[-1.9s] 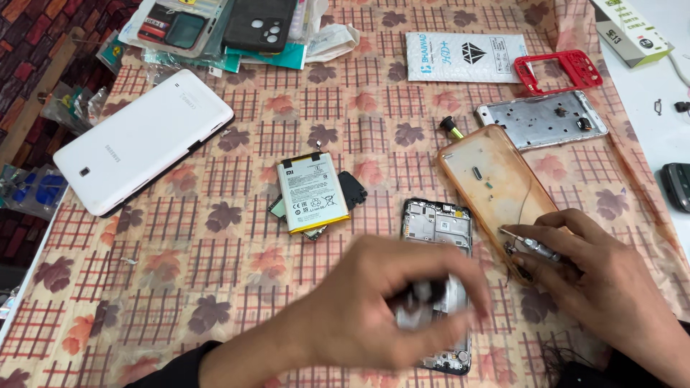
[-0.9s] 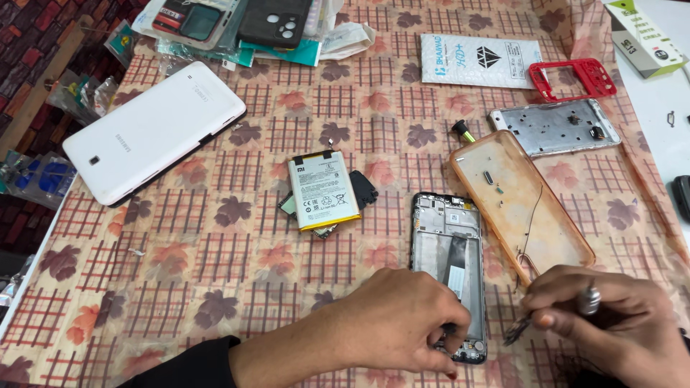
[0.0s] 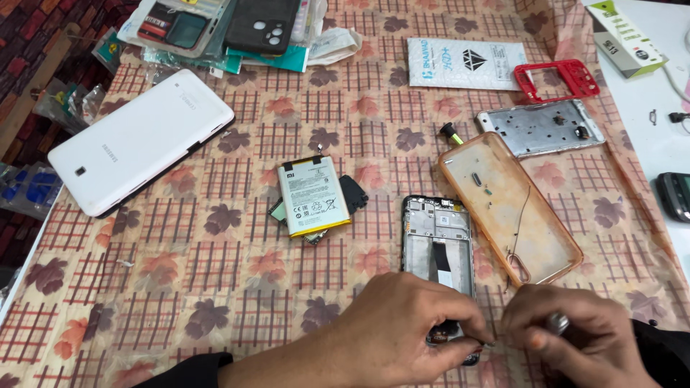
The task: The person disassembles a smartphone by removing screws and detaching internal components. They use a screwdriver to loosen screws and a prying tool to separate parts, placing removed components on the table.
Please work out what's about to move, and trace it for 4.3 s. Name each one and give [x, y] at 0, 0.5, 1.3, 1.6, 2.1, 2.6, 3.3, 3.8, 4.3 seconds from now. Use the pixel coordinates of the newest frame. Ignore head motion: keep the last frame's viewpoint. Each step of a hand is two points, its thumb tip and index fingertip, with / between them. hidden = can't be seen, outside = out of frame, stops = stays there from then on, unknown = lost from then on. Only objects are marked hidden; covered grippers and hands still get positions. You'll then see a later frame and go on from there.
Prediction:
silver precision screwdriver: [560, 324] [552, 299] [539, 307] [536, 308] [529, 311] [528, 319] [525, 319] [521, 317] [520, 322]
small charging port circuit board: [483, 342] hidden hidden hidden hidden hidden hidden [460, 351] [462, 347]
left hand: [473, 354]/[487, 332] [434, 379]/[457, 378] [434, 371]/[431, 349] [437, 353]/[443, 332] [422, 352]/[421, 343] [429, 352]/[411, 342] [438, 347]/[421, 341] [428, 361]/[435, 347] [429, 356]/[447, 345]
right hand: [530, 331]/[517, 318] [530, 309]/[516, 308] [518, 319]/[506, 311] [521, 317]/[504, 316] [508, 327]/[494, 309] [502, 333]/[490, 315] [497, 335]/[488, 318] [499, 332]/[486, 317] [502, 340]/[486, 321]

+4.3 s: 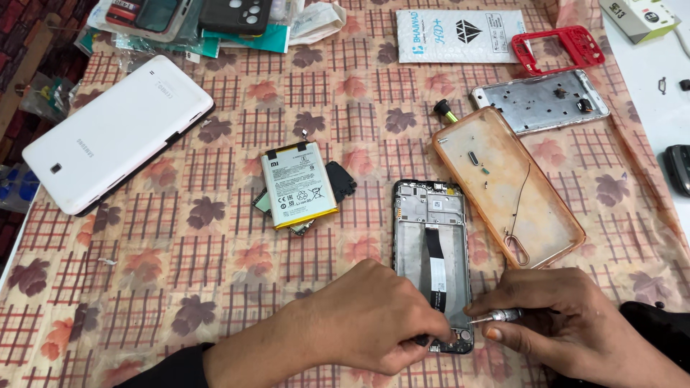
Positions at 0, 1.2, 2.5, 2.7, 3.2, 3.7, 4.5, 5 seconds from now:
silver precision screwdriver: [513, 315] [510, 316] [507, 383] [507, 382] [509, 378] [507, 371] hidden hidden
left hand: [418, 354]/[437, 343] [425, 340]/[411, 341] [415, 341]/[410, 340] [410, 345]/[409, 344] [413, 343]/[409, 344] [415, 355]/[402, 346] [410, 363]/[403, 352] [416, 364]/[404, 356]
right hand: [495, 334]/[479, 315] [484, 333]/[469, 316] [495, 368]/[472, 333] [483, 361]/[468, 335] [476, 357]/[468, 333] [469, 348]/[463, 327] [489, 367]/[487, 345] [500, 361]/[482, 347]

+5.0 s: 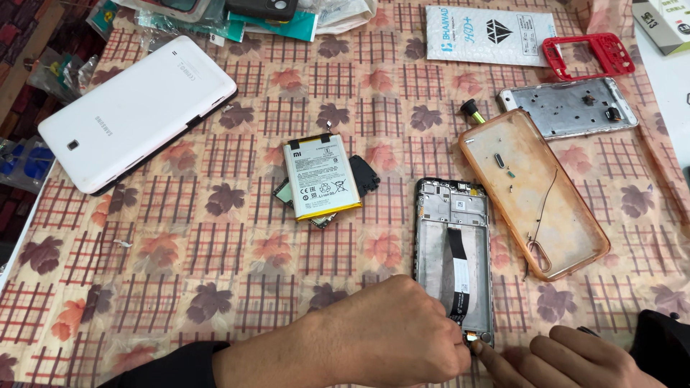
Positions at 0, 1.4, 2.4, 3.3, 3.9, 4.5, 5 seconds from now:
silver precision screwdriver: hidden hidden [508, 386] [544, 333] [525, 306] [520, 306] [523, 301]
black plastic speaker cover: hidden hidden hidden [464, 312] [479, 345] [483, 353] [465, 344]
small charging port circuit board: [473, 342] [476, 341] [462, 354] [474, 352] stops
left hand: [438, 365]/[425, 356] [444, 356]/[429, 353] [445, 258]/[443, 207] [484, 336]/[508, 295] [468, 372]/[462, 355] [452, 373]/[499, 346] [446, 362]/[497, 342]
right hand: [515, 367]/[498, 351] [505, 352]/[501, 340] [487, 383]/[502, 366] [516, 322]/[504, 303] [510, 321]/[501, 277] [510, 321]/[495, 279] [509, 314]/[498, 273]

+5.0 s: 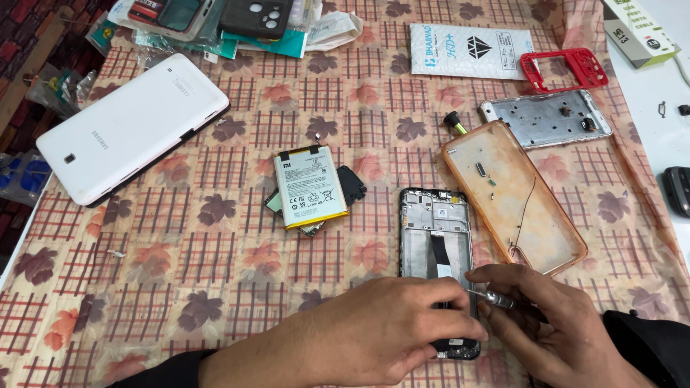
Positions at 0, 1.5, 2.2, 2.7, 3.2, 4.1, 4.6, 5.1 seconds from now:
silver precision screwdriver: [507, 302] [503, 309] [504, 317] [507, 317] [504, 334] [510, 338] [499, 356] [502, 375]
left hand: [430, 360]/[477, 340] [428, 375]/[477, 335] [423, 368]/[459, 325] [426, 361]/[461, 310] [423, 366]/[427, 335] [420, 344]/[431, 337] [410, 371]/[431, 334] [426, 373]/[421, 352]
right hand: [494, 314]/[483, 274] [491, 322]/[479, 286] [487, 353]/[475, 311] [494, 370]/[482, 312] [488, 364]/[476, 333] [490, 358]/[482, 341] [491, 372]/[474, 363] [493, 387]/[478, 363]

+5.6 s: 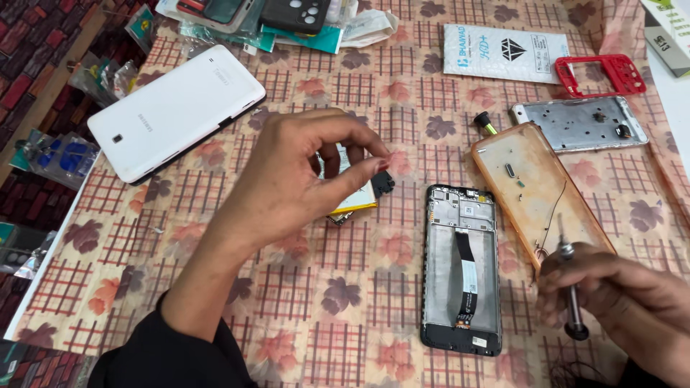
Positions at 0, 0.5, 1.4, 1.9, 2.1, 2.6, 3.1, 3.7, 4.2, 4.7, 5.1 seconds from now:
silver precision screwdriver: [570, 286] [664, 235] [591, 259] [570, 253] [558, 253] [544, 330] [516, 336] [513, 354] [551, 325] [569, 302] [591, 312]
left hand: [382, 176]/[381, 168] [460, 310]/[453, 294] [459, 342]/[460, 333] [461, 342]/[459, 334] [463, 343]/[463, 331] [462, 348]/[466, 336] [458, 346]/[441, 337] [458, 349]/[454, 337] [463, 348]/[468, 339] stops
right hand: [589, 291]/[560, 282] [657, 234]/[618, 233] [552, 264]/[562, 246] [548, 261]/[556, 238] [547, 260]/[557, 233] [530, 339]/[513, 312] [506, 352]/[494, 331] [519, 363]/[502, 330] [536, 334]/[517, 321] [565, 322]/[600, 262] [565, 329]/[630, 284]

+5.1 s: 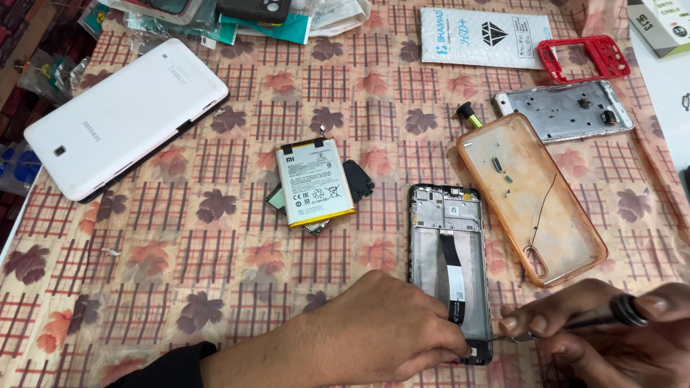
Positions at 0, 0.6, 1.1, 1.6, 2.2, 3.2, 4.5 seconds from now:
silver precision screwdriver: [580, 320] [570, 322] [555, 340] [548, 377] [588, 232] [565, 236] [477, 345]
left hand: [446, 365]/[456, 356] [447, 364]/[456, 356] [445, 365]/[453, 355] [448, 365]/[451, 357] [442, 373]/[442, 351] [411, 377]/[411, 362] [403, 366]/[415, 363]
right hand: [554, 338]/[620, 291] [551, 335]/[615, 293] [605, 339]/[524, 338] [513, 368]/[512, 348] [574, 249]/[573, 222] [543, 248]/[551, 233] [485, 356]/[469, 335]

